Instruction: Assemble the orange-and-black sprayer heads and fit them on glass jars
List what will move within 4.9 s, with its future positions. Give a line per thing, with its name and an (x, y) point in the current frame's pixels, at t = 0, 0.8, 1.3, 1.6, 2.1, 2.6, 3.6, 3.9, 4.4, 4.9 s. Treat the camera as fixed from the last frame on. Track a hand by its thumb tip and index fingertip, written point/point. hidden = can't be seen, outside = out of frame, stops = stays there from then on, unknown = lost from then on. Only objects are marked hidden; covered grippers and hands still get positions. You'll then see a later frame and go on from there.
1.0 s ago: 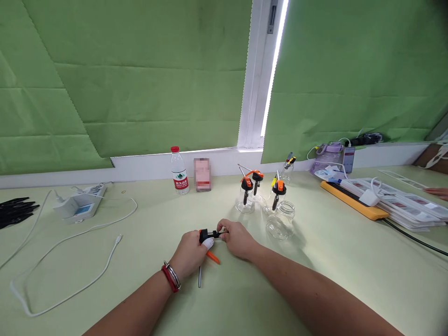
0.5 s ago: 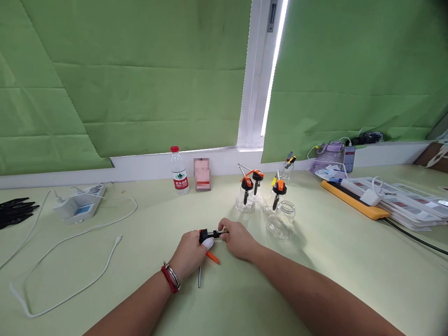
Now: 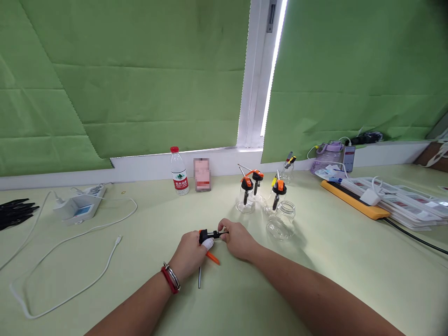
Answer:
black sprayer cap with metal spout: (204, 236) (203, 236) (204, 236) (204, 236) (204, 236) (204, 236) (198, 232) (194, 230) stops
orange trigger lever: (211, 256) (211, 255) (211, 255) (211, 256) (211, 256) (210, 256) (203, 251) (200, 248) stops
black pump tube: (220, 234) (220, 234) (220, 234) (220, 234) (220, 234) (220, 233) (229, 227) (238, 226) (241, 221) (243, 219)
thin metal piston rod: (210, 233) (210, 233) (210, 233) (210, 234) (210, 234) (210, 233) (208, 228) (203, 226) stops
left hand: (211, 239)/(205, 247) (212, 239)/(205, 247) (211, 239)/(205, 247) (211, 239)/(205, 247) (211, 239)/(205, 247) (211, 238)/(205, 247) (205, 233)/(199, 242) (202, 231)/(196, 238) stops
right hand: (224, 236)/(219, 232) (224, 237)/(219, 232) (224, 236)/(218, 232) (224, 236)/(218, 232) (224, 237)/(219, 232) (224, 236)/(218, 232) (234, 229)/(231, 229) (242, 225)/(240, 227) (242, 215)/(242, 222) (246, 214)/(246, 221)

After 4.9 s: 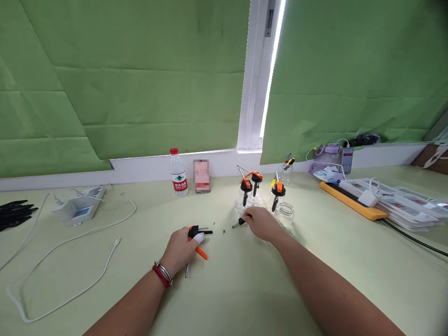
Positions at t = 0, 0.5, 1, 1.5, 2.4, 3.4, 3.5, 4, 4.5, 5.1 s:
black sprayer cap with metal spout: (194, 231) (194, 232) (194, 232) (192, 232) (200, 236) (205, 262) (198, 249) (189, 231) (204, 234) (223, 214)
orange trigger lever: (199, 250) (200, 251) (199, 252) (195, 254) (195, 261) (193, 260) (176, 265) (180, 255) (191, 247) (184, 230)
black pump tube: (242, 220) (245, 216) (235, 225) (232, 226) (237, 224) stops
thin metal piston rod: (203, 228) (203, 228) (203, 228) (203, 228) hidden hidden hidden (206, 236) stops
left hand: (202, 234)/(196, 240) (203, 234)/(197, 240) (202, 234)/(197, 240) (199, 237)/(196, 238) (200, 246)/(204, 243) (194, 271)/(205, 267) (190, 259)/(200, 256) (190, 243)/(192, 240) (197, 242)/(199, 244) (185, 230)/(185, 233)
right hand: (245, 216)/(245, 222) (247, 213)/(245, 217) (236, 228)/(234, 222) (230, 230)/(223, 220) (217, 240)/(215, 246) (216, 242)/(213, 247) (215, 248)/(213, 254) (215, 244)/(207, 241) (213, 241)/(217, 245) (230, 221)/(233, 230)

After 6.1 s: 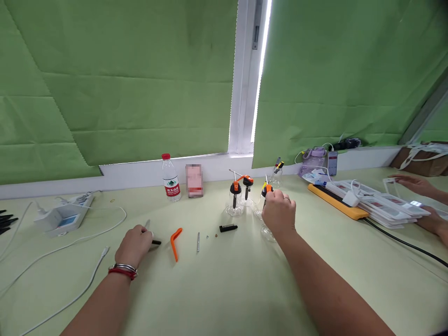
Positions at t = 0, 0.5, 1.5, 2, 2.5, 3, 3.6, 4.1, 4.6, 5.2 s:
orange-and-black sprayer head: (267, 190) (267, 191) (227, 236) (190, 251) (183, 241) (182, 240) (182, 240) (182, 240) (175, 236) (165, 230)
clear glass jar: (261, 212) (260, 212) (228, 272) (193, 304) (185, 300) (182, 294) (182, 293) (181, 294) (178, 285) (191, 263)
black pump tube: hidden hidden hidden (193, 295) (184, 288) (182, 286) (182, 286) (182, 286) (179, 279) (187, 258)
left hand: (149, 234)/(149, 234) (151, 239)/(150, 236) (216, 283)/(209, 231) (195, 273)/(205, 240) (191, 250)/(198, 239) (189, 246)/(195, 240) (189, 246)/(195, 240) (190, 245)/(196, 241) (181, 241)/(186, 235) (167, 224)/(175, 223)
right hand: (273, 203)/(269, 201) (266, 201)/(263, 191) (221, 238)/(222, 223) (227, 213)/(231, 233) (220, 222)/(224, 231) (218, 224)/(218, 225) (217, 224)/(219, 227) (218, 224)/(219, 226) (219, 242)/(219, 245) (211, 236)/(202, 254)

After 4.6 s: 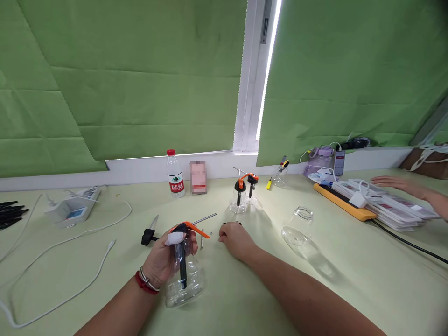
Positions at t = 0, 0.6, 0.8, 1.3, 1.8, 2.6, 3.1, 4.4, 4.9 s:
orange-and-black sprayer head: (181, 231) (171, 225) (173, 229) (177, 235) (177, 237) (180, 237) (174, 236) (202, 235) (200, 252)
clear glass jar: (184, 279) (197, 258) (206, 249) (214, 240) (214, 241) (217, 245) (224, 236) (270, 217) (270, 217)
black pump tube: (183, 273) (191, 253) (203, 245) (208, 240) (208, 240) (211, 245) (200, 228) (227, 237) (219, 249)
left hand: (186, 236)/(191, 231) (172, 219)/(181, 218) (182, 224)/(185, 221) (190, 227)/(184, 235) (186, 223)/(183, 237) (191, 230)/(185, 239) (182, 219)/(180, 232) (199, 247)/(194, 225) (211, 254)/(196, 263)
right hand: (223, 239)/(223, 242) (216, 232)/(206, 249) (218, 231)/(208, 237) (216, 248)/(215, 222) (221, 232)/(216, 217) (218, 250)/(213, 220) (237, 241)/(226, 230) (235, 241)/(224, 239) (224, 249)/(221, 252)

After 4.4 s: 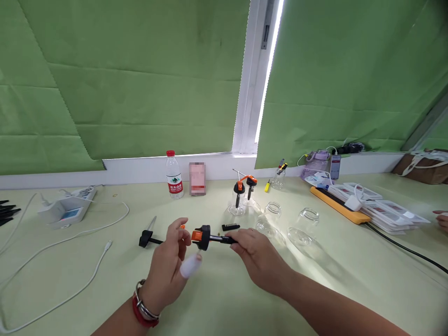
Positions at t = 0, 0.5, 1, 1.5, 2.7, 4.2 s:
orange-and-black sprayer head: (202, 237) (199, 254) (204, 250) (205, 250) (201, 249) (214, 267)
black pump tube: (227, 240) (218, 252) (217, 246) (217, 247) (215, 246) (233, 234)
left hand: (199, 250)/(194, 228) (210, 257)/(195, 265) (215, 250)/(200, 264) (215, 249)/(200, 262) unknown
right hand: (234, 244)/(224, 241) (223, 251)/(220, 254) (222, 248)/(218, 246) (223, 248)/(219, 245) (220, 247)/(215, 244) (237, 235)/(235, 235)

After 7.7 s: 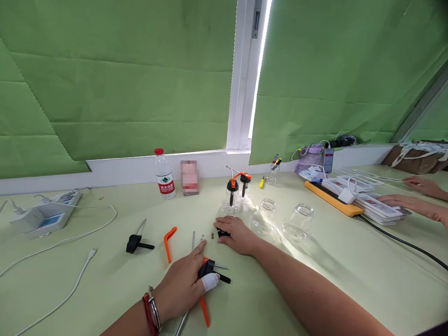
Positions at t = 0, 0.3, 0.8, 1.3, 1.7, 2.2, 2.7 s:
orange-and-black sprayer head: (206, 270) (206, 270) (206, 270) (206, 269) (206, 266) (205, 264) (200, 256)
left hand: (216, 275)/(207, 279) (216, 276)/(208, 278) (216, 277)/(208, 280) (216, 276)/(207, 279) (215, 272)/(211, 271) (214, 267)/(211, 263) (210, 259)/(207, 259)
right hand: (218, 241)/(212, 224) (217, 241)/(212, 226) (227, 241)/(220, 220) (228, 237)/(219, 223) (227, 239)/(219, 221) (226, 236)/(220, 220) (220, 246)/(223, 260)

